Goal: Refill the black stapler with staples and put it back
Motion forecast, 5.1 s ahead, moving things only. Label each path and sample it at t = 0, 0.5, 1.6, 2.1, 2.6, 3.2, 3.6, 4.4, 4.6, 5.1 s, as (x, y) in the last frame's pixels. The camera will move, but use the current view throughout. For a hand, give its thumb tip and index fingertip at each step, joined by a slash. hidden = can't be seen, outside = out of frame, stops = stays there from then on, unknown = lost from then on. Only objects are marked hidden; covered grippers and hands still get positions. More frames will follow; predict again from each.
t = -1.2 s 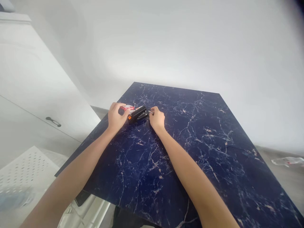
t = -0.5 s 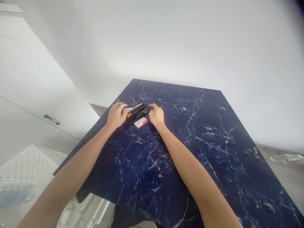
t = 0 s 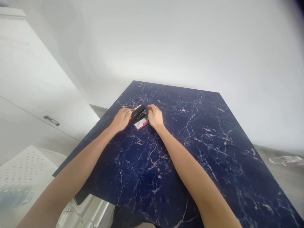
black stapler with orange tip: (138, 114) (138, 114) (138, 114) (138, 114) (138, 114) (138, 114) (144, 111) (156, 129) (160, 136) (162, 132)
red and white staple box: (141, 124) (141, 124) (141, 124) (141, 124) (141, 124) (141, 124) (145, 124) (156, 141) (159, 149) (159, 149)
second red and white staple box: (136, 108) (135, 110) (135, 110) (135, 110) (135, 110) (135, 110) (139, 107) (157, 120) (162, 127) (160, 125)
silver strip of staples: hidden hidden hidden hidden hidden hidden hidden (163, 137) (172, 149) (172, 149)
left hand: (130, 111)/(133, 111) (127, 108)/(132, 106) (162, 142)/(169, 133) (168, 145)/(175, 137) (167, 145)/(175, 138) (166, 144)/(173, 138) (145, 119)/(148, 114) (154, 137)/(159, 119) (156, 144)/(163, 130) (150, 127)/(153, 127)
right hand: (151, 111)/(146, 107) (159, 107)/(155, 104) (187, 130)/(186, 120) (164, 145)/(160, 129) (165, 144)/(161, 128) (165, 144)/(161, 129) (168, 140)/(162, 131) (172, 135)/(169, 125) (173, 138)/(168, 127) (173, 138)/(171, 136)

